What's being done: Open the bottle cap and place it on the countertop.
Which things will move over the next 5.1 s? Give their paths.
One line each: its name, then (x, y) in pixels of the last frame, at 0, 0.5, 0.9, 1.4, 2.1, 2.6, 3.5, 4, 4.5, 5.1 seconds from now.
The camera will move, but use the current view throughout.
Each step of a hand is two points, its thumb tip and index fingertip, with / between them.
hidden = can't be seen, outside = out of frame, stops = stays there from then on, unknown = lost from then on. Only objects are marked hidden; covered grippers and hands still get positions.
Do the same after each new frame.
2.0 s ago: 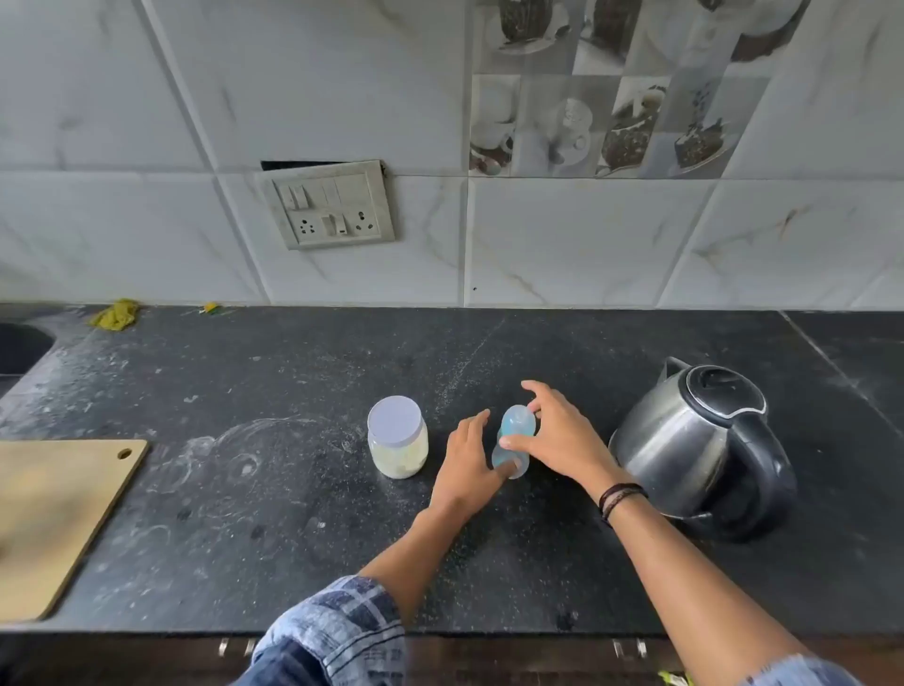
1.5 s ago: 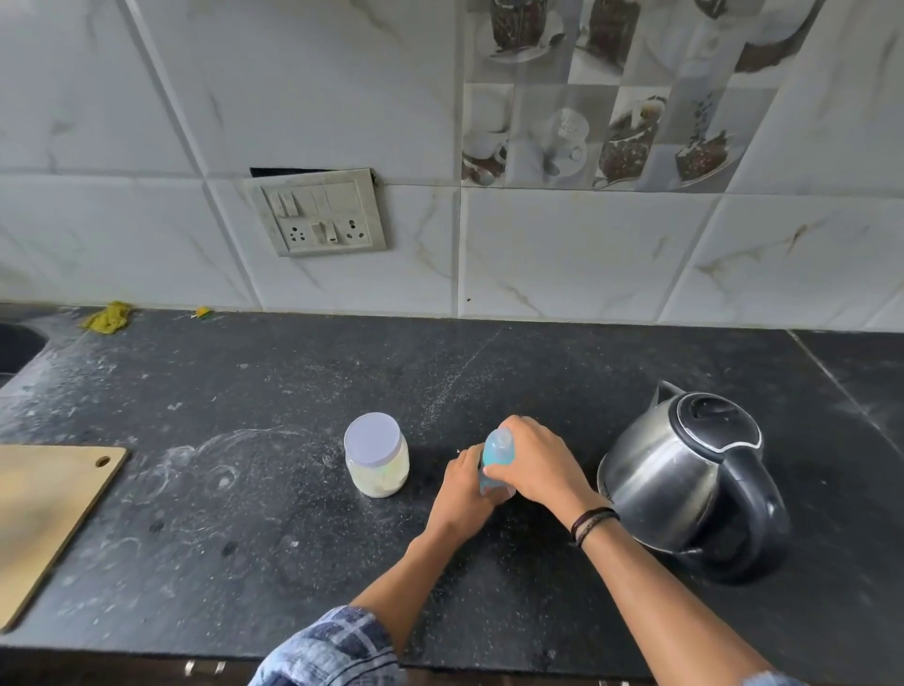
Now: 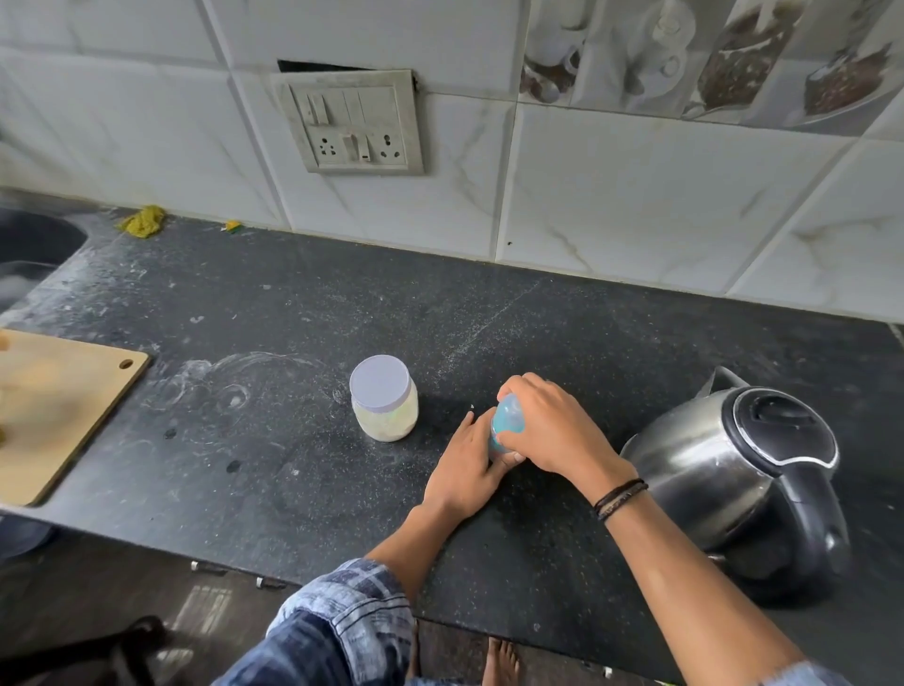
right hand: (503, 428)/(503, 399) (502, 434)/(496, 393) (497, 431)/(496, 385) (506, 419)/(498, 388) (505, 430)/(497, 382) (507, 427)/(496, 391) (511, 428)/(494, 393) (514, 429)/(496, 399) (497, 425)/(498, 391) (512, 427)/(496, 400)

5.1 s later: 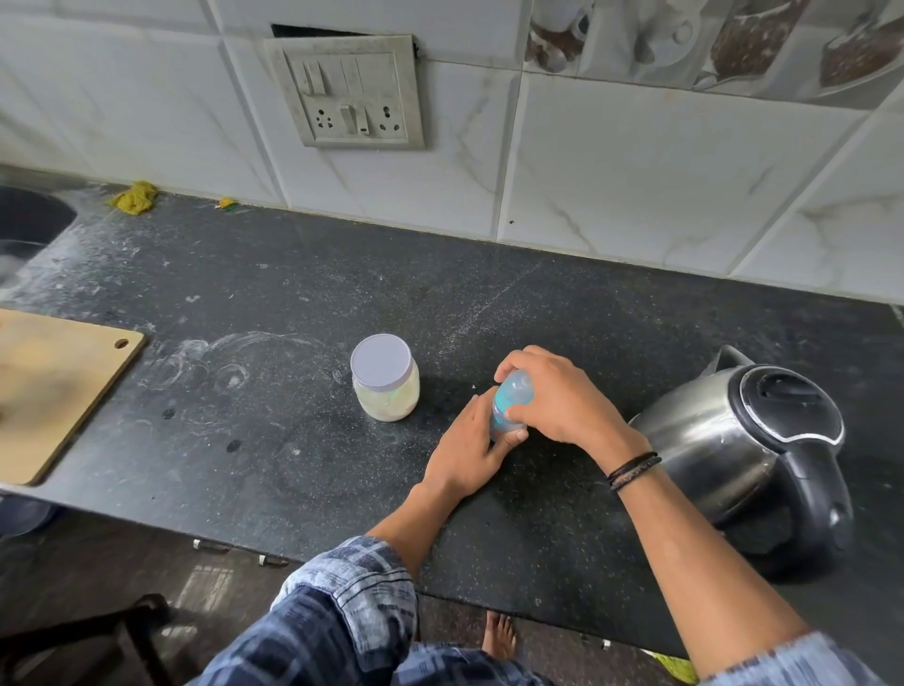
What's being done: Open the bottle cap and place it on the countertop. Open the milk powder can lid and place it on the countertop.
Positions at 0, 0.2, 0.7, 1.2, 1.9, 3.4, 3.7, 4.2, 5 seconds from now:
blue baby bottle cap: (514, 392) (529, 375) (553, 382) (559, 393) stops
clear baby bottle: (504, 420) (508, 415) (510, 411) (510, 413) hidden (486, 423) stops
left hand: (526, 429)/(516, 393) (526, 428)/(516, 396) (522, 428)/(510, 393) (529, 432)/(507, 388) (414, 427)/(344, 391) (411, 395)/(369, 348) stops
right hand: (515, 406)/(499, 379) (526, 396)/(512, 365) (555, 396)/(552, 368) (555, 411)/(554, 363) (426, 397)/(427, 362) (378, 393)/(377, 349) (359, 387)/(386, 344) (396, 395)/(361, 350) (370, 388)/(377, 347)

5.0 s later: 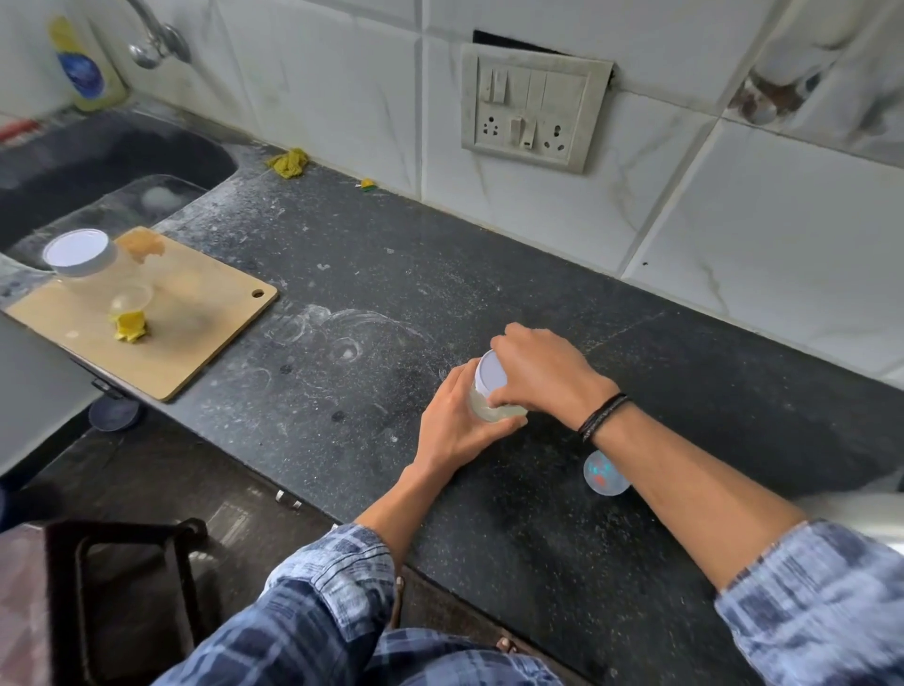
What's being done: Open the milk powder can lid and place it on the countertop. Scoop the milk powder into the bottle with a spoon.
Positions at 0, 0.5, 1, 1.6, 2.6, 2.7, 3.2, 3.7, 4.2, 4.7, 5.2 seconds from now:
lavender jar lid: (493, 373) (496, 374) (498, 372) (496, 375) (495, 375) (497, 374) (495, 377) (495, 372) (523, 346) (643, 364) (584, 397)
right hand: (489, 400)/(502, 360) (497, 410)/(502, 365) (493, 407)/(485, 333) (510, 405)/(472, 340) (493, 406)/(478, 344) (499, 416)/(471, 340) (495, 409)/(464, 361) (484, 397)/(485, 339) (515, 379)/(499, 320) (625, 375)/(659, 340) (582, 430)/(593, 388)

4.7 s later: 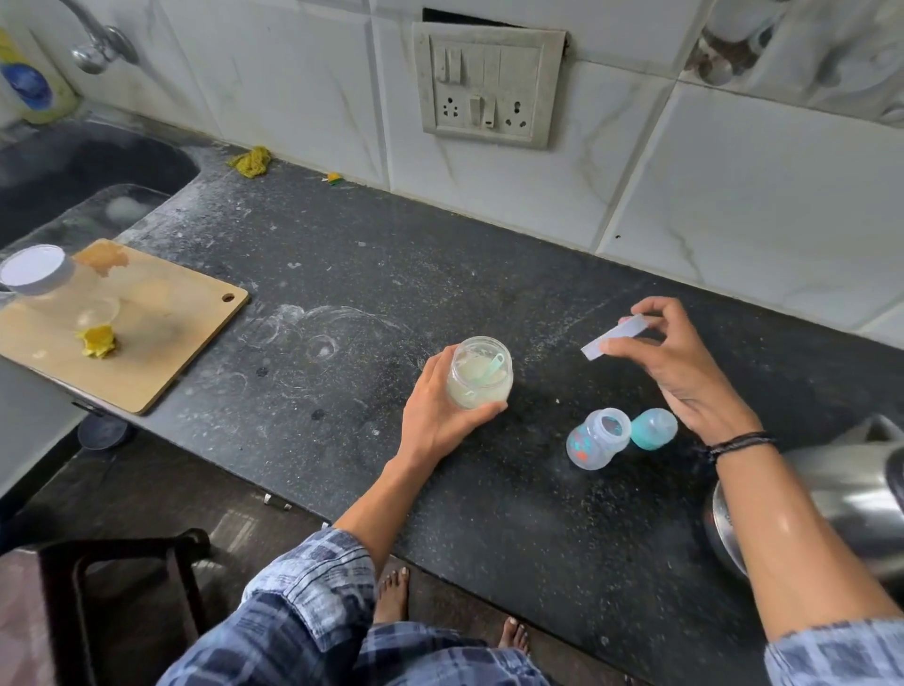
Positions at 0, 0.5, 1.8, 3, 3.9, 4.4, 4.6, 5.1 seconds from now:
milk powder jar: (479, 373) (480, 374) (487, 387) (492, 394) (490, 396) (489, 392) stops
lavender jar lid: (614, 337) (563, 375) hidden hidden (566, 382) stops
small mint green scoop: (493, 366) (493, 366) (493, 366) (511, 404) (504, 411) (500, 401) (500, 394) (509, 399)
left hand: (503, 402)/(466, 346) (505, 404)/(468, 346) (511, 421)/(474, 354) (512, 424)/(475, 358) (514, 424)/(477, 362) (510, 421)/(471, 357) stops
right hand: (598, 348)/(628, 311) (562, 408)/(571, 365) (517, 367)/(504, 352) (525, 377)/(510, 378) (506, 402)/(493, 396) (508, 400)/(509, 393) (516, 392)/(517, 383) (531, 395)/(536, 387)

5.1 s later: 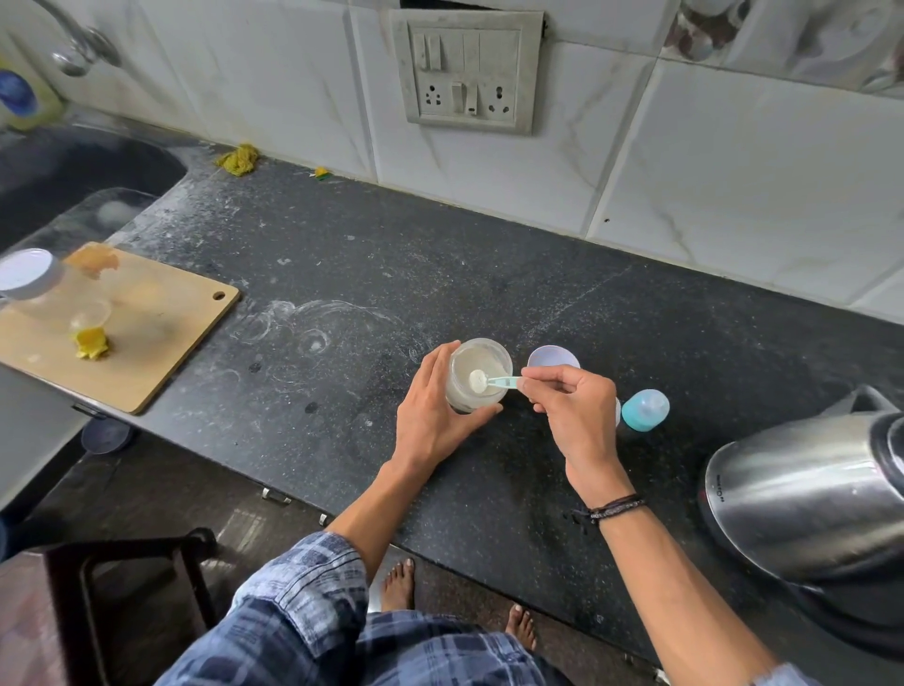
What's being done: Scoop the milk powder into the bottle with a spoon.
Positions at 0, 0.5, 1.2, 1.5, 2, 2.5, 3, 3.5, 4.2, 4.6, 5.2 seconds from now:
clear baby bottle: (606, 417) (606, 417) (606, 417) (606, 417) (606, 417) (598, 426) (597, 424) (595, 421) (590, 425) stops
small mint green scoop: (494, 382) (495, 380) (492, 372) (521, 364) (627, 389) (639, 407) (631, 410) (626, 412) (624, 418) (633, 413) (623, 416)
left hand: (499, 407)/(456, 343) (502, 406)/(458, 343) (501, 395)/(457, 339) (504, 402)/(442, 333) (541, 423)/(537, 376) (608, 454)/(584, 388) (604, 445)/(591, 396) (610, 442)/(595, 393) (606, 443)/(586, 395) stops
right hand: (520, 380)/(524, 371) (521, 388)/(518, 377) (524, 387)/(525, 376) (548, 386)/(553, 378) (657, 418)/(658, 409) (673, 432)/(680, 422) (663, 429)/(660, 417) (656, 437)/(657, 421) (651, 448)/(650, 436) (662, 448)/(663, 436) (649, 454)/(647, 439)

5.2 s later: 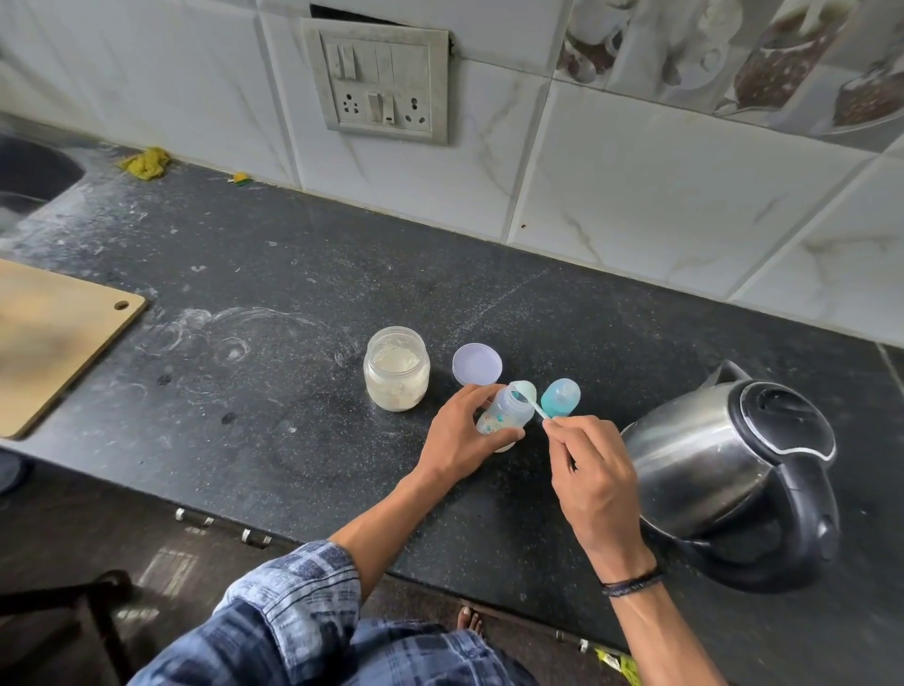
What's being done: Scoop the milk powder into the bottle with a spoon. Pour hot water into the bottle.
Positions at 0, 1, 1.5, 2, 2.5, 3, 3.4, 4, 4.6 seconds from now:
small mint green scoop: (534, 402) (536, 390) (497, 360) (421, 345) (410, 359) stops
left hand: (522, 432)/(506, 388) (515, 430)/(500, 384) (479, 424)/(465, 387) (381, 410)/(378, 415) (365, 409)/(361, 394) (438, 423)/(438, 408) (522, 429)/(522, 407) (553, 434)/(559, 418) (528, 428)/(496, 377)
right hand: (558, 435)/(556, 421) (563, 412)/(570, 404) (528, 376)/(533, 367) (442, 338)/(442, 334) (412, 330)/(409, 333) (528, 360)/(524, 362) (642, 454)/(639, 453) (748, 494)/(825, 488) (770, 482)/(816, 503)

